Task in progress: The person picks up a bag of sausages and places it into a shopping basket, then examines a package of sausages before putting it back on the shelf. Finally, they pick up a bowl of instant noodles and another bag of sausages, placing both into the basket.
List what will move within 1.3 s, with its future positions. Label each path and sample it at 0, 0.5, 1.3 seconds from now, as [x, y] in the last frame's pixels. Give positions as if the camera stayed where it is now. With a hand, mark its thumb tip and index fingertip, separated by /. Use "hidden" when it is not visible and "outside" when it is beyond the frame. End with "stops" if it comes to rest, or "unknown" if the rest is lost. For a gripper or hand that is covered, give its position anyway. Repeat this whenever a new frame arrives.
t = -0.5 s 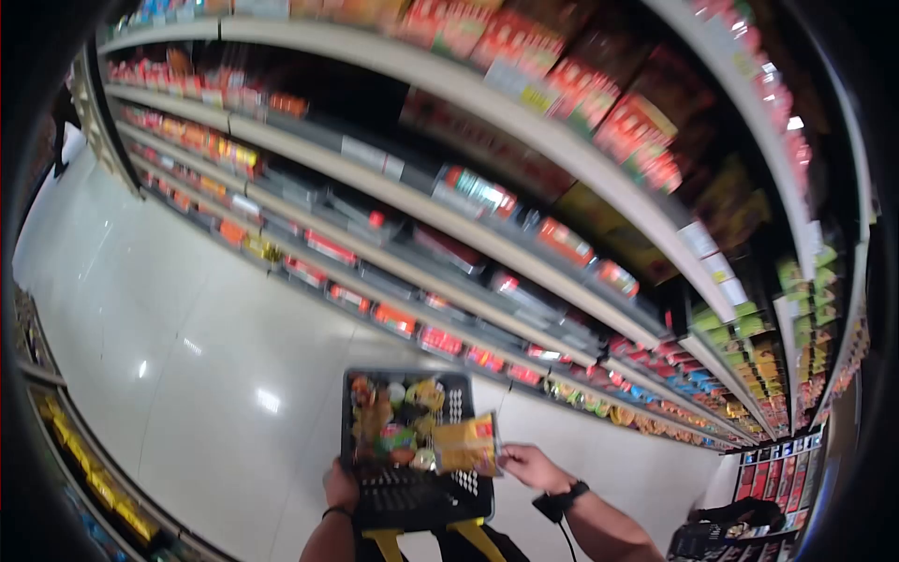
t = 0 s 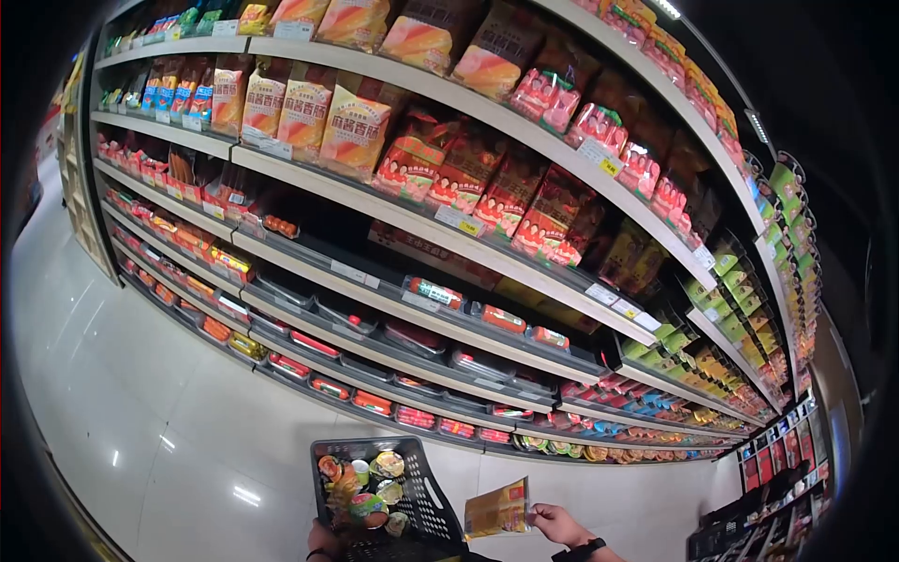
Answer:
yellow sausage package: [497, 510] [477, 514] [460, 421]
black shopping basket with groceries: [382, 495] [302, 494] [310, 521]
left hand: [339, 525]/[323, 525] [265, 534]/[265, 535] [453, 492]/[413, 441]
right hand: [528, 516]/[526, 521] [518, 522]/[506, 522] [487, 426]/[481, 434]

